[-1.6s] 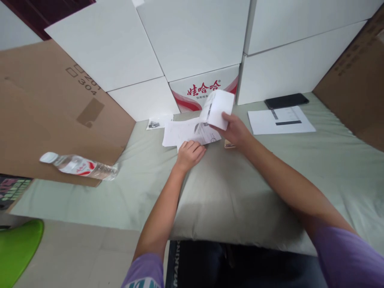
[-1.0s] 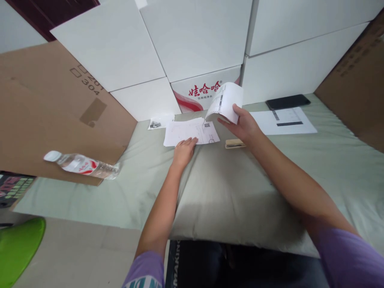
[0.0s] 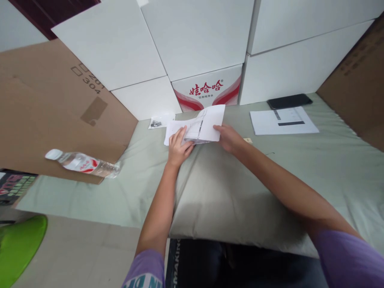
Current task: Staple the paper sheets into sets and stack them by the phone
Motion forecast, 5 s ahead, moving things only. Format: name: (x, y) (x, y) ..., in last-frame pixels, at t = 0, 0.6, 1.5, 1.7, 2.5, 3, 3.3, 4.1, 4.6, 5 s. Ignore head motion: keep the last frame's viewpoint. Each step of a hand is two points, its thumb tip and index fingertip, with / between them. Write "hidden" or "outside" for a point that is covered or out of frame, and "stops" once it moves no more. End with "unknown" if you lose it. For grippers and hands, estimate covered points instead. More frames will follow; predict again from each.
set of white sheets printed with a table and dark stripe: (203, 125) (203, 127) (203, 136) (200, 132) (221, 154) (224, 156) (220, 157) (217, 158) (208, 165) (205, 160)
cream stapler: (247, 141) (247, 141) (247, 141) (247, 141) (247, 141) (247, 141) (247, 141) (247, 141) (247, 141) (240, 149)
left hand: (192, 144)/(191, 144) (182, 141)/(187, 140) (199, 151)/(189, 151) (188, 147)/(184, 145) (196, 155)/(195, 150) (201, 154)/(202, 151) (201, 155)/(201, 154) (197, 152)/(197, 149) (193, 157)/(193, 156) (189, 155)/(190, 153)
right hand: (212, 126)/(209, 124) (208, 131)/(208, 129) (210, 133)/(209, 129) (214, 135)/(212, 130) (242, 155)/(240, 153) (240, 158)/(237, 157) (239, 162)/(238, 167) (239, 158)/(234, 155) (237, 157)/(236, 142) (240, 152)/(240, 140)

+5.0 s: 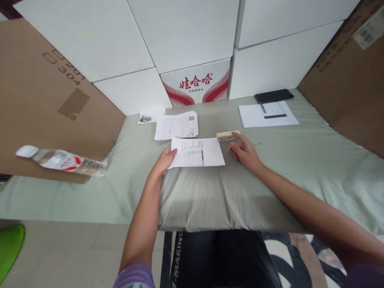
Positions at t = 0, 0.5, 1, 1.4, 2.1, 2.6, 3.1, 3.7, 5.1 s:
set of white sheets printed with a table and dark stripe: (197, 153) (198, 154) (200, 153) (200, 153) (200, 154) (200, 154) (201, 155) (200, 153) (177, 132)
left hand: (181, 148)/(181, 147) (183, 148)/(182, 147) (184, 148)/(184, 147) (184, 148)/(184, 146) (183, 149)/(184, 147) (183, 149)/(184, 147) (183, 149)/(184, 147) (182, 148)/(183, 146) (159, 138)/(159, 136)
right hand: (230, 143)/(230, 133) (232, 139)/(231, 134) (220, 123)/(219, 123) (218, 127)/(217, 125) (219, 128)/(218, 127) (218, 128)/(216, 127) (219, 130)/(215, 128) (218, 128)/(215, 128) (196, 132)/(197, 136)

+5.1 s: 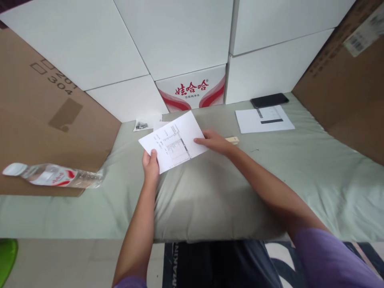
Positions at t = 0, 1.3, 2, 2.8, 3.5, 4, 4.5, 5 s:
set of white sheets printed with a table and dark stripe: (174, 142) (266, 118) stops
set of invoice sheets with a QR code: (174, 133) (174, 133) (174, 133) (174, 133) (174, 132) (174, 132) (174, 132) (189, 142)
left hand: (155, 148)/(155, 145) (174, 153)/(173, 152) (175, 154)/(175, 154) (187, 146)/(189, 138) (179, 140)/(180, 138) (188, 145)/(189, 140) (184, 142)/(186, 141) (192, 152)/(195, 150)
right hand: (193, 141)/(194, 145) (282, 117)/(284, 115) (261, 106)/(271, 102) (183, 174)/(186, 174) (182, 174)/(186, 175) (182, 174)/(186, 174) (183, 173)/(185, 174) (199, 136)/(194, 136)

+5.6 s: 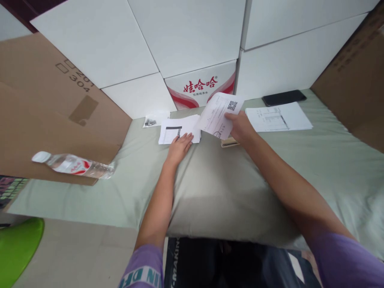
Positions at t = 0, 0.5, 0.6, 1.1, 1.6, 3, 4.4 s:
set of invoice sheets with a QR code: (218, 114) (223, 112) (223, 112) (222, 113) (201, 133) (222, 141) (222, 150)
left hand: (191, 143)/(195, 137) (191, 143)/(194, 141) (191, 143)/(193, 142) (188, 140)/(190, 139) (190, 142)/(190, 144) (187, 138)/(186, 138) (202, 149)/(203, 148)
right hand: (224, 113)/(224, 105) (228, 112)/(226, 102) (228, 112)/(226, 102) (227, 112)/(227, 102) (209, 132)/(205, 129) (242, 140)/(242, 139) (237, 152)/(233, 151)

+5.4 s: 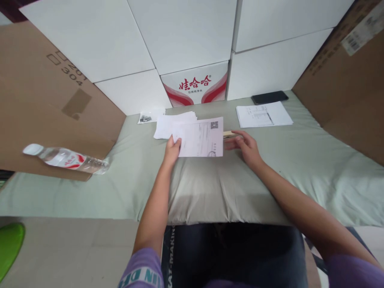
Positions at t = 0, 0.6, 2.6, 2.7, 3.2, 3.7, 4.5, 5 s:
set of invoice sheets with a QR code: (198, 138) (195, 150) (200, 159) (199, 160) (200, 157) (196, 156) (197, 156) (200, 156)
left hand: (183, 138)/(182, 133) (181, 148)/(182, 142) (183, 159)/(184, 154) (183, 159)/(184, 154) (183, 157)/(185, 153) (180, 157)/(181, 153) (181, 156)/(183, 152) (185, 156)/(186, 153)

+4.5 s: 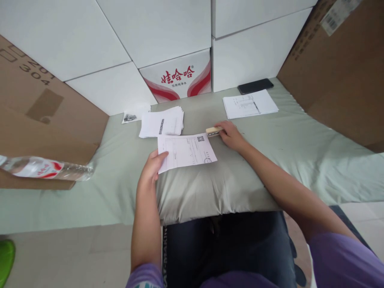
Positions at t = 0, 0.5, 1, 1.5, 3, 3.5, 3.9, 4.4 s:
set of invoice sheets with a QR code: (186, 151) (189, 152) (191, 152) (191, 152) (197, 159) (200, 160) (198, 159) (195, 158)
left hand: (169, 153)/(171, 149) (172, 153)/(174, 149) (174, 153)/(176, 148) (175, 153)/(177, 148) (181, 164)/(179, 158) (184, 166)/(183, 161) unknown
right hand: (220, 132)/(213, 128) (221, 132)/(213, 128) (213, 123)/(210, 124) (206, 121)/(203, 118) (209, 118)/(206, 117) (203, 121)/(203, 118) (207, 120)/(204, 120) (211, 112)/(206, 112)

